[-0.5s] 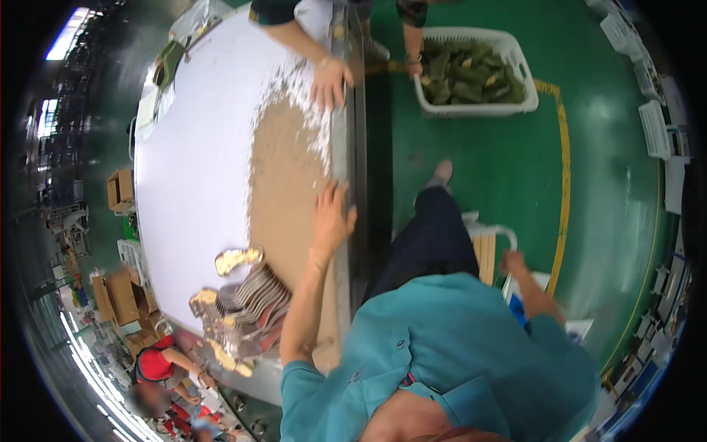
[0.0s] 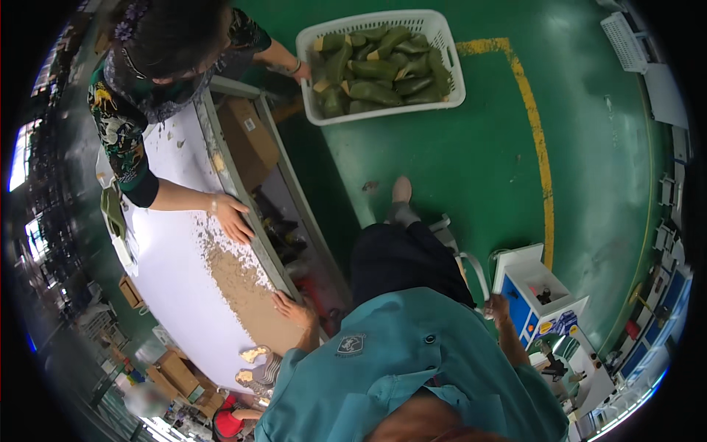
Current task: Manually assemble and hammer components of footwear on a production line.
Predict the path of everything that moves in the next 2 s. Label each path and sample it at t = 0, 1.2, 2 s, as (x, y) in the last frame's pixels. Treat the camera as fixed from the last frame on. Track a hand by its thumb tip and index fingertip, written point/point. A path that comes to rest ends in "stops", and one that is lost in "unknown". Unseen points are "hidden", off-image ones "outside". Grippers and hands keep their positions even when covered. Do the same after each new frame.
white plastic basket of green shoe lasts: (379, 66) (376, 88) (375, 79)
left hand: (301, 296)/(277, 292) (453, 71)/(447, 79) (476, 89)/(466, 91)
right hand: (490, 295)/(488, 300) (624, 161)/(622, 167) (538, 61)/(532, 72)

